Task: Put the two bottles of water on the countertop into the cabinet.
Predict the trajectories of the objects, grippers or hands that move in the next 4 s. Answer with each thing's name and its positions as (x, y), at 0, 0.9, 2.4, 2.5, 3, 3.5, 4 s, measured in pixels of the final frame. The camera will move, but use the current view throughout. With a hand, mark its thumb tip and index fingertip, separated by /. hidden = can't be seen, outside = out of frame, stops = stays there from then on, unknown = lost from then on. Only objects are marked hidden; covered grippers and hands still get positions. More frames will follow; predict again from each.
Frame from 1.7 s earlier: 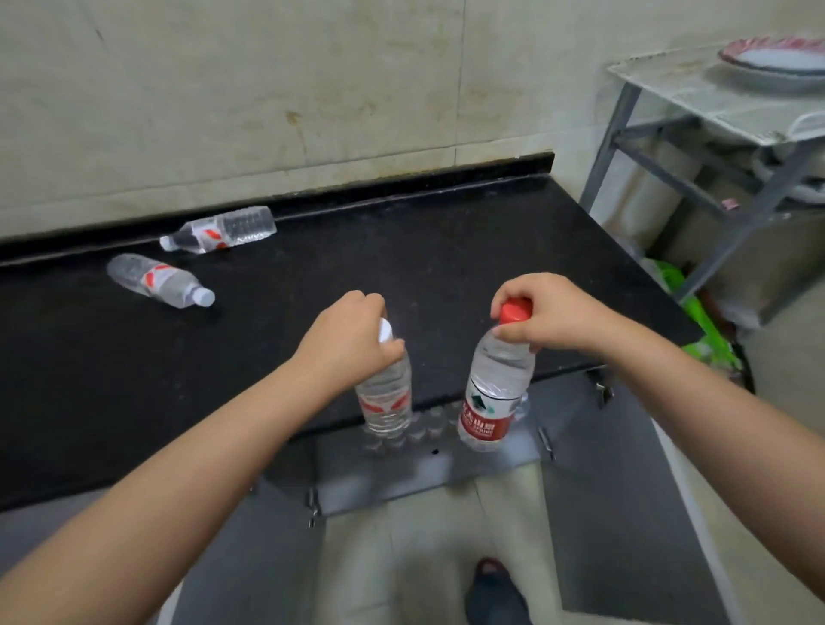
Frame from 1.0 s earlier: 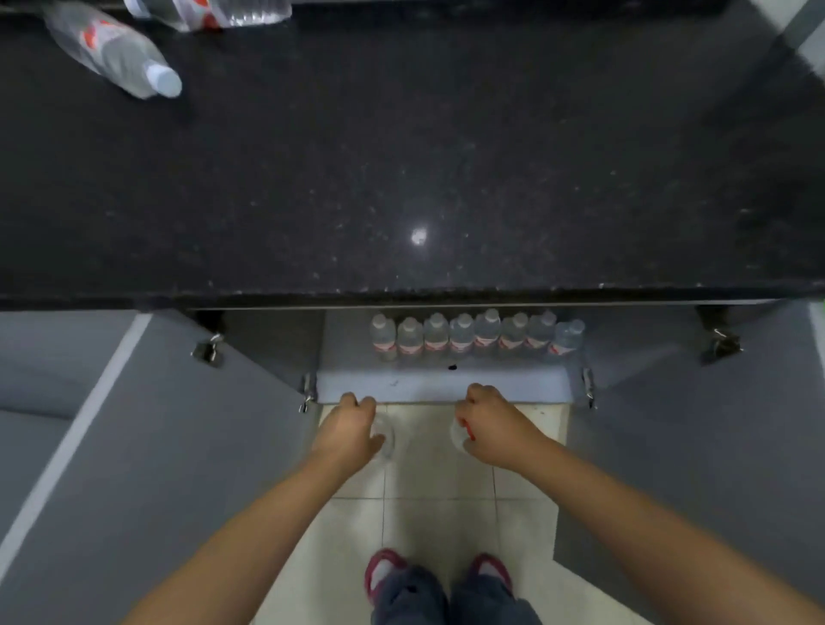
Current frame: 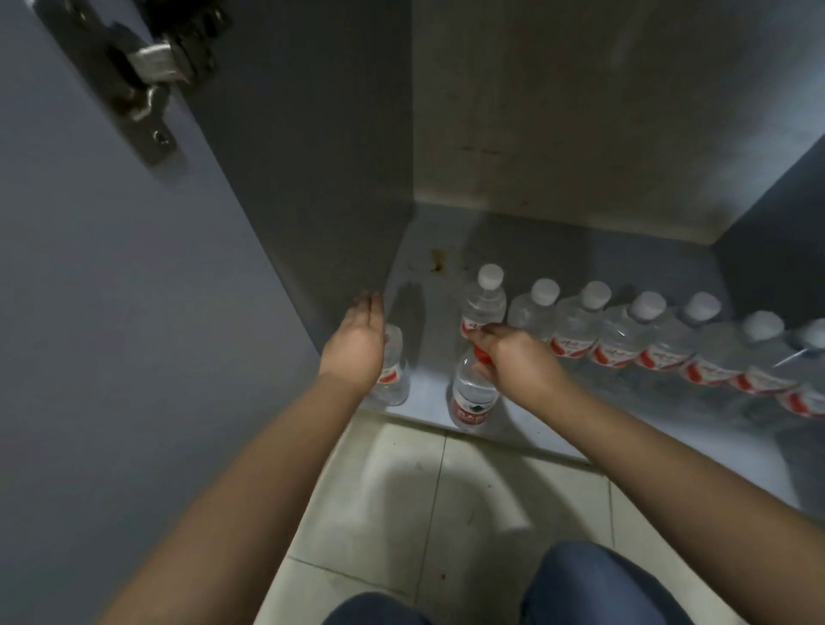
white-capped water bottle: (389, 367) (388, 366) (399, 320) (400, 320) (401, 321) (395, 299) (395, 299)
red-capped water bottle: (474, 387) (435, 331) (435, 330) (435, 332) (436, 332) (442, 307) (442, 307)
left hand: (380, 327)/(369, 283) (372, 336)/(379, 291) (406, 276)/(403, 266) (404, 274)/(405, 263) (404, 283)/(402, 258) (376, 359)/(382, 310) unknown
right hand: (476, 356)/(465, 330) (438, 291)/(437, 283) (443, 287)/(428, 253) (445, 287)/(428, 253) (440, 289)/(429, 254) (466, 390)/(485, 417) unknown

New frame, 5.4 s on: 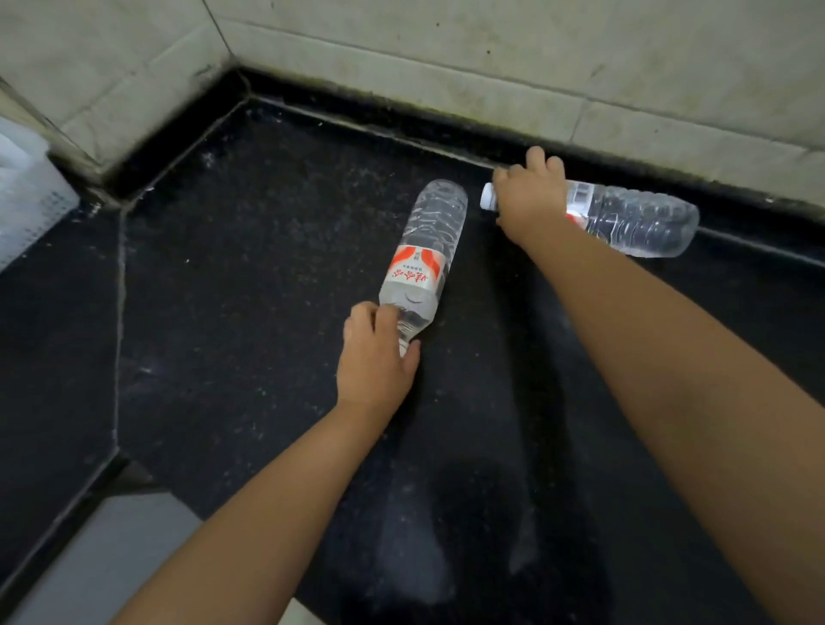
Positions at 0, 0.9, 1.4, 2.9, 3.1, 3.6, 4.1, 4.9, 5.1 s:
white-capped water bottle: (423, 260) hidden outside outside outside outside outside outside outside
white-capped water bottle: (599, 215) hidden hidden outside outside outside outside outside outside
left hand: (409, 344)/(389, 312) outside outside outside outside outside/(614, 613) outside/(629, 606) outside outside

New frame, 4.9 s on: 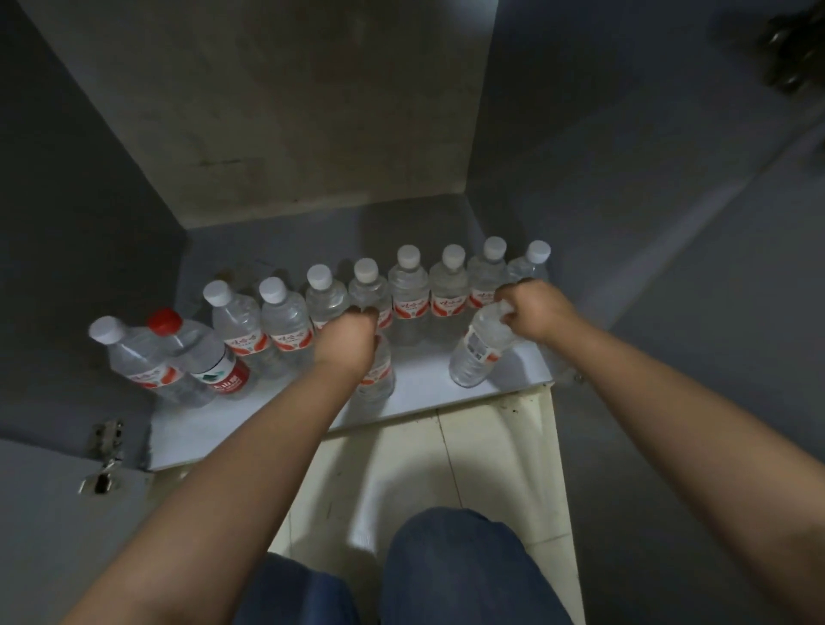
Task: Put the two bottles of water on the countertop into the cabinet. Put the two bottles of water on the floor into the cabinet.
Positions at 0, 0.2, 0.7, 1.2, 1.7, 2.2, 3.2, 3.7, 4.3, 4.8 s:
white-capped water bottle: (375, 366) (385, 362) (468, 351) (508, 323) (508, 323) (500, 307) stops
white-capped water bottle: (483, 345) (524, 328) (538, 321) (540, 320) (540, 321) (543, 306) stops
left hand: (374, 331)/(366, 319) (391, 333)/(385, 320) (484, 313)/(480, 298) (527, 282)/(525, 274) (527, 288)/(526, 264) (265, 458)/(252, 406) unknown
right hand: (505, 314)/(497, 301) (536, 300)/(524, 283) (547, 286)/(540, 266) (549, 272)/(550, 260) (553, 297)/(555, 259) (327, 376)/(373, 359) unknown

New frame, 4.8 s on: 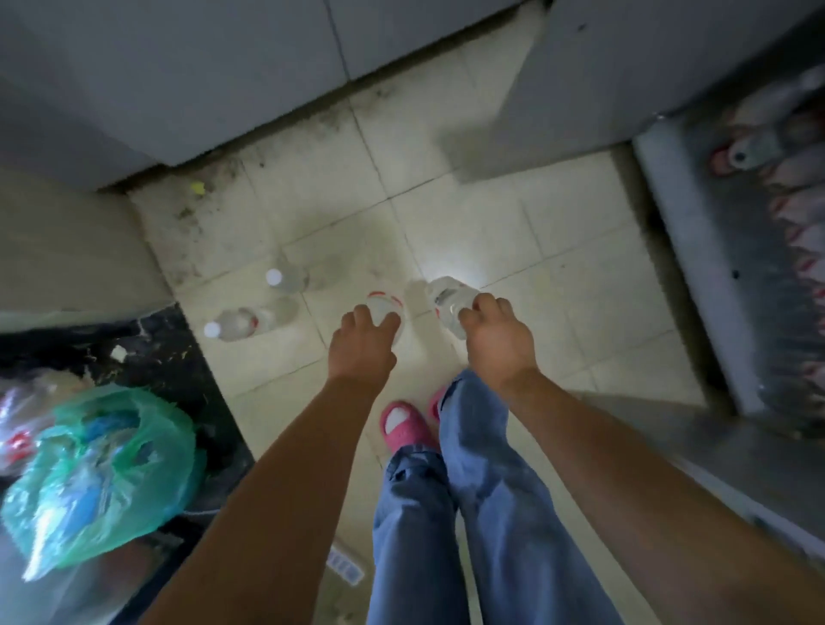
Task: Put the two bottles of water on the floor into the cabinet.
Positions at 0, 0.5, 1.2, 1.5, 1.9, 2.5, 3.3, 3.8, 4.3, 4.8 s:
white-capped water bottle: (383, 313) (681, 238) (774, 241) (766, 245) (770, 246) (771, 251) (807, 314) (821, 326) outside outside
white-capped water bottle: (454, 304) (776, 301) (788, 329) (789, 325) (789, 325) (808, 343) outside outside outside outside
left hand: (379, 347)/(385, 314) (713, 254)/(726, 230) (817, 242)/(821, 229) (821, 239)/outside outside (821, 236)/outside outside outside (783, 212)/(790, 192) (465, 264)/(440, 232)
right hand: (501, 396)/(480, 359) outside outside outside outside outside outside outside outside (626, 229)/(599, 211)

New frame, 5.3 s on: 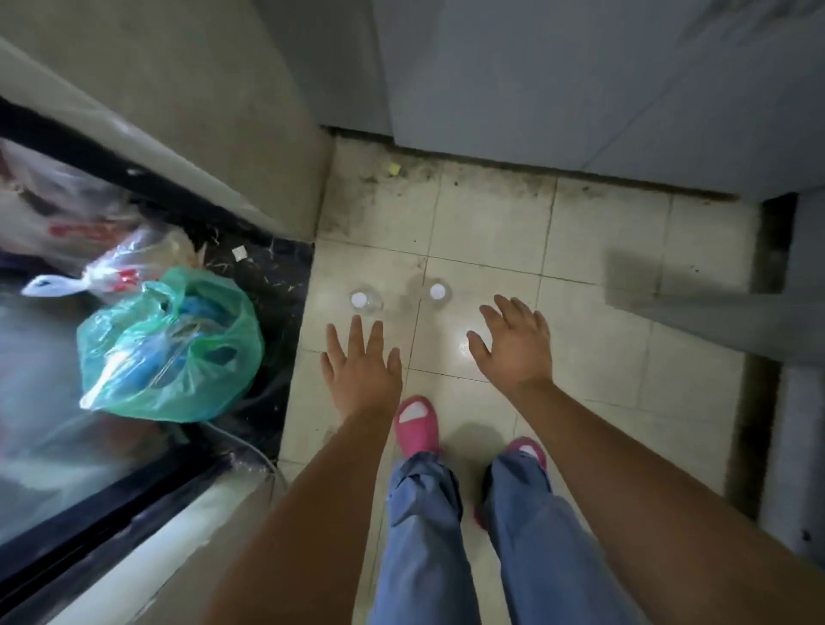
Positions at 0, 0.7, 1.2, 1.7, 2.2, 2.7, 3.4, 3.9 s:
white-capped water bottle: (366, 303) (374, 305) (485, 335) (665, 422) outside outside outside outside
white-capped water bottle: (438, 292) (440, 300) (573, 384) outside outside outside outside outside
left hand: (391, 345)/(371, 315) (370, 306)/(367, 292) (463, 399)/(482, 372) (810, 493)/(805, 479) outside outside outside outside
right hand: (470, 327)/(483, 301) (463, 333)/(454, 311) (575, 462)/(579, 426) outside outside outside outside outside

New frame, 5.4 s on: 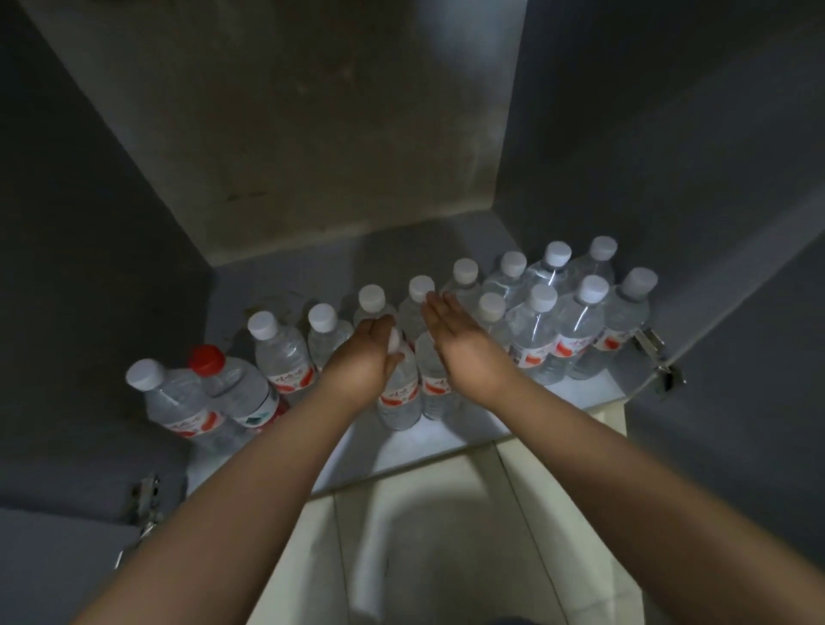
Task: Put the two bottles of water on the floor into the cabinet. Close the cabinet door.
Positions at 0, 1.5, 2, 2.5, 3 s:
gray cabinet door: (748, 425) (748, 425) (722, 268) (715, 279) (657, 285)

